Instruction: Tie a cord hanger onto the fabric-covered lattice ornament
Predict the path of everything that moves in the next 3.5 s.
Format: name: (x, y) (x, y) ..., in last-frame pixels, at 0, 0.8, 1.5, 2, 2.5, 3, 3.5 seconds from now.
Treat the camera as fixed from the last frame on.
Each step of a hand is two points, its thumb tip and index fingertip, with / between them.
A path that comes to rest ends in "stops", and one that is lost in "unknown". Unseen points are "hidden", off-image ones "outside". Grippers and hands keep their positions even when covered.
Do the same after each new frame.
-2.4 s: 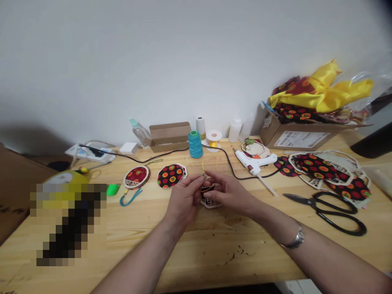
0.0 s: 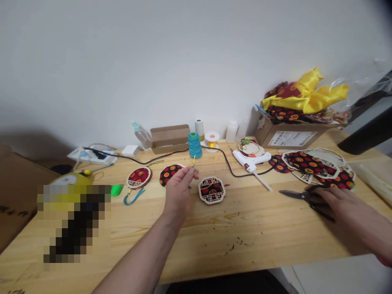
black scissors: (312, 198) (229, 193) (281, 209) (307, 196) stops
right hand: (325, 207)/(308, 196) (231, 195)/(232, 184) (293, 208)/(287, 209) (242, 177)/(240, 182) (225, 139)/(222, 140) (203, 180)/(198, 173) (194, 188)/(197, 192)

